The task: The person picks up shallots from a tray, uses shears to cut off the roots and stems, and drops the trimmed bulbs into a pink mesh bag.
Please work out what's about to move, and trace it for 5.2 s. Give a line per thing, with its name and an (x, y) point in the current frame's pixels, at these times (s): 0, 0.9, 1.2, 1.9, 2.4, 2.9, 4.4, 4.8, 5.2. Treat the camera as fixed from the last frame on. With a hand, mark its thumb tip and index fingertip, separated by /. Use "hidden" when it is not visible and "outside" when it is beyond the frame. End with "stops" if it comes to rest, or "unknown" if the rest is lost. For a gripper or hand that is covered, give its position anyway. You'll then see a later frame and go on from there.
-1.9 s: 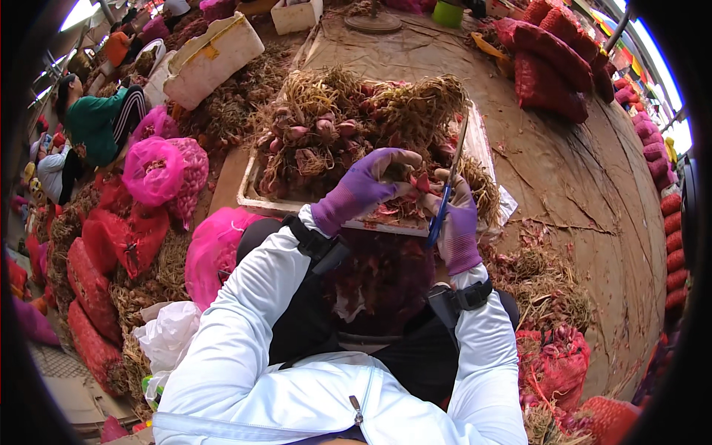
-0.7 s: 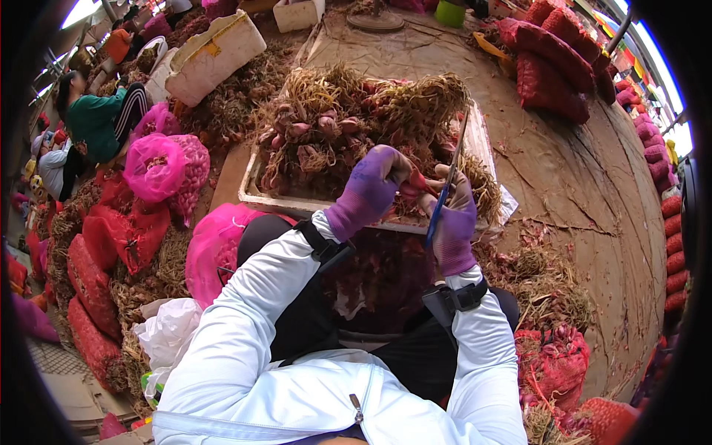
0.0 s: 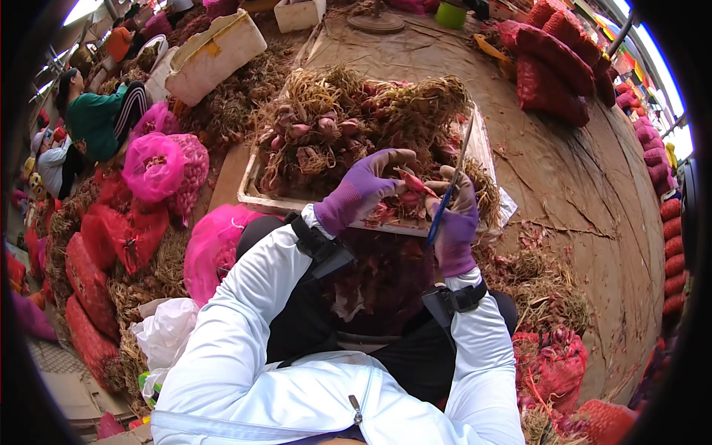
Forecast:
blue-handled shears: (453, 185) (464, 185) (456, 185) (431, 184) (432, 184) (449, 186) (422, 191) (406, 199) (403, 199)
small cluster of red shallots: (412, 182) (425, 187) (416, 191) (366, 149) (403, 186) (413, 185) (378, 156) (357, 140) (375, 157)
left hand: (406, 182)/(413, 159) (411, 213)/(428, 169) (423, 187)/(424, 188) (360, 134)/(379, 133) (393, 171)/(414, 173) (408, 164)/(420, 170) (366, 143)/(377, 144) (341, 125)/(350, 124) (369, 138)/(376, 134)
right hand: (429, 197)/(444, 169) (442, 194)/(446, 170) (433, 196)/(448, 170) (410, 213)/(433, 181) (408, 192)/(428, 161) (428, 196)/(434, 171) (394, 206)/(416, 190) (377, 225)/(415, 192) (376, 219)/(409, 190)

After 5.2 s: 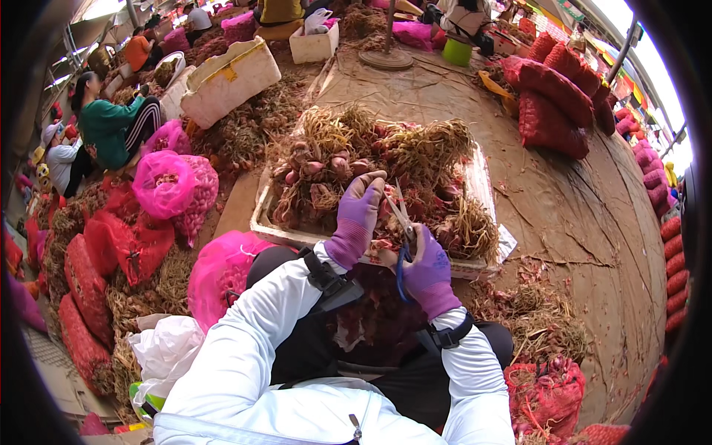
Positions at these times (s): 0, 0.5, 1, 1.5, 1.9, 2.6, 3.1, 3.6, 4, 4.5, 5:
blue-handled shears: (407, 236) (412, 234) (445, 221) (466, 216) (423, 231) (414, 233) (437, 225) (469, 203) (480, 200) (469, 195) (485, 181)
small cluster of red shallots: (383, 196) (388, 199) (403, 215) (416, 223) (393, 182) (396, 187) (387, 188) hidden hidden hidden hidden
shallot cluster with dry stems: hidden hidden hidden hidden hidden hidden hidden hidden hidden (455, 200) (378, 171)
left hand: (378, 178)/(385, 174) (382, 180)/(391, 177) (399, 199)/(409, 199) (416, 213)/(426, 206) (393, 190)/(392, 163) (397, 197)/(394, 167) (390, 190)/(393, 165) (219, 295)/(217, 293) (335, 209)/(335, 189) (455, 216)/(452, 194) (380, 158)/(396, 163)
right hand: (382, 255)/(414, 228) (394, 245)/(417, 237) (411, 230)/(436, 214) (445, 220)/(461, 208) (394, 247)/(430, 225) (383, 253)/(420, 230) (415, 228)/(429, 225) (461, 207)/(480, 197) (478, 207)/(485, 200) (466, 204)/(477, 200) (459, 194)/(488, 184)

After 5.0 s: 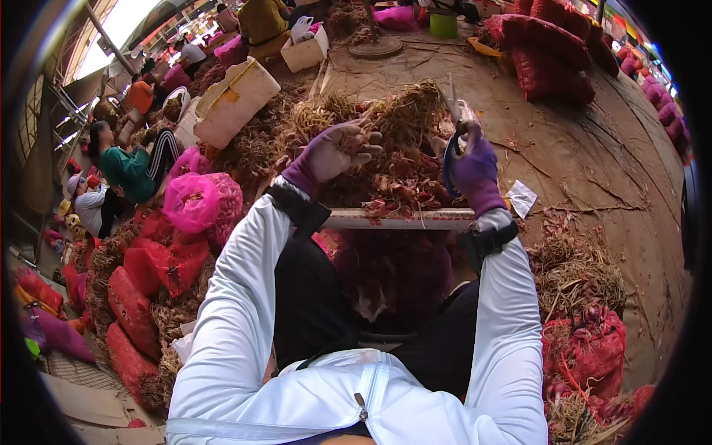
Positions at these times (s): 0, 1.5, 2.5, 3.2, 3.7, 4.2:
blue-handled shears: (457, 125) (438, 166) (440, 163) (431, 165) (424, 166) (441, 166)
shallot cluster with dry stems: (354, 140) (410, 177) (409, 172) stops
left hand: (352, 128)/(369, 130) (405, 178)/(413, 172) (406, 177)/(412, 162) (404, 175)/(408, 161) (401, 176)/(398, 166) (405, 184)/(410, 159)
right hand: (434, 142)/(462, 128) (423, 172)/(427, 157) (424, 178)/(429, 160) (409, 177)/(419, 161) (407, 180)/(415, 157) (423, 177)/(430, 161)

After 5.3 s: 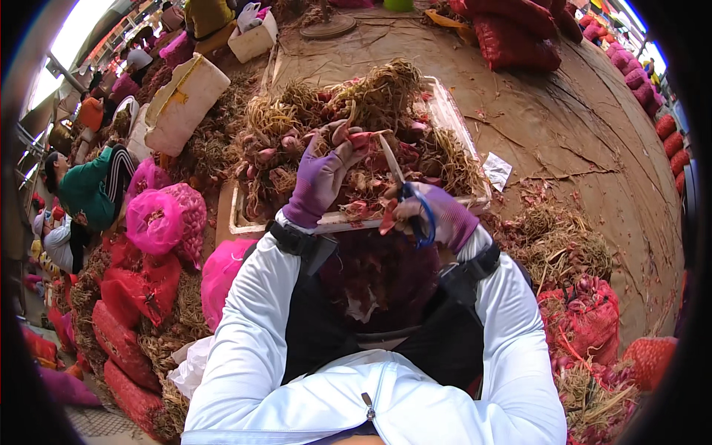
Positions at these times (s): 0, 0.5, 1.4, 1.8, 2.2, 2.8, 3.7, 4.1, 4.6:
blue-handled shears: (403, 189) (426, 165) (430, 166) (430, 164) (435, 160) (436, 159) (422, 167) (428, 166) (426, 174)
shallot cluster with dry stems: (354, 138) (392, 173) (393, 168) (394, 169) (396, 164) (393, 164) (396, 172) (389, 167) (392, 173)
left hand: (346, 147)/(349, 127) (386, 176)/(390, 156) (384, 167)/(390, 161) (388, 173)/(396, 162) (387, 171)/(400, 156) (386, 176)/(398, 164) (387, 178)/(391, 171) (380, 171)/(383, 170) (398, 191)/(395, 179)
right hand: (396, 220)/(390, 203) (403, 175)/(412, 154) (408, 174)/(418, 152) (408, 175)/(421, 152) (413, 174)/(426, 146) (408, 174)/(422, 148) (403, 184)/(407, 159) (409, 184)/(408, 160) (404, 181)/(414, 155)

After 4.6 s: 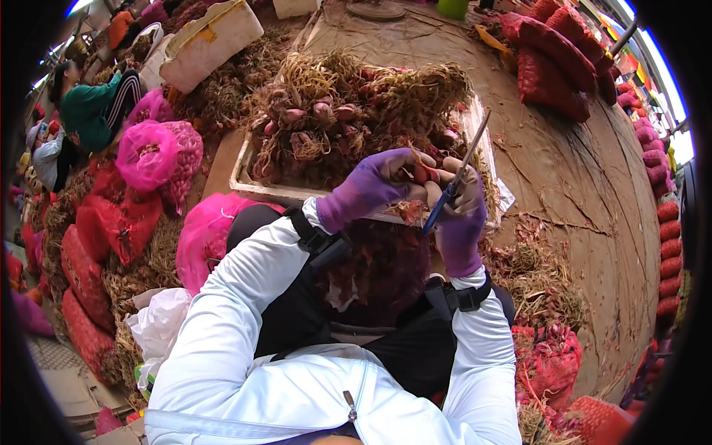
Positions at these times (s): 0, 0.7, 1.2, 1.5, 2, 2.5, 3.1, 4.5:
blue-handled shears: (454, 184) (458, 184) (456, 176) (460, 180) (423, 185) (456, 175) (446, 179) (474, 181)
shallot cluster with dry stems: (421, 172) (424, 170) (423, 175) (392, 138) (388, 156) (423, 168) (422, 174) (437, 178)
left hand: (420, 192)/(422, 179) (423, 187)/(430, 164) (420, 189)/(436, 165) (392, 142)/(405, 135) (399, 171)/(402, 157) (414, 193)/(431, 169) (408, 178)/(415, 169) (420, 217)/(419, 206)
right hand: (430, 184)/(447, 162) (437, 183)/(454, 161) (430, 183)/(447, 159) (438, 193)/(444, 173) (398, 207)/(425, 180) (438, 176)/(436, 160) (421, 187)/(432, 166) (451, 176)/(454, 172)

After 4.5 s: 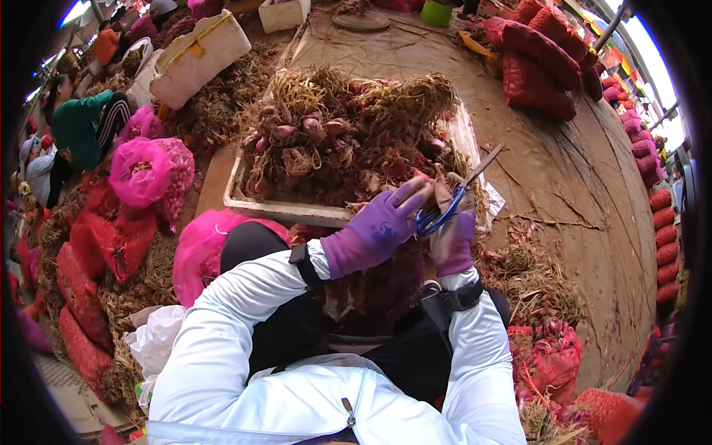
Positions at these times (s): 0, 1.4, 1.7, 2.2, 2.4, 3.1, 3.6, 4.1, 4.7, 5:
blue-handled shears: (462, 187) (447, 189) (442, 186) (445, 188) (450, 187) (444, 185) (443, 188) (450, 184) (436, 192) (433, 191)
shallot cluster with dry stems: (425, 187) (415, 196) (403, 180) (409, 195) (413, 189) (415, 193) (399, 233) (400, 185) (409, 196) (397, 174)
left hand: (411, 225)/(409, 214) (405, 203)/(416, 183) (408, 189)/(408, 182) (404, 182)/(418, 177) (414, 197)/(414, 168) (408, 206)/(424, 190) (394, 238)/(408, 236) (390, 189)/(398, 186) (405, 214)/(421, 185) (397, 186)/(407, 161)
right hand: (439, 184)/(442, 180) (425, 191)/(431, 178) (416, 193)/(432, 170) (424, 197)/(428, 173) (427, 198)/(435, 177) (425, 196)/(434, 171) (427, 203)/(427, 175) (427, 195)/(435, 174) (420, 201)/(426, 182) (410, 199)/(422, 180)

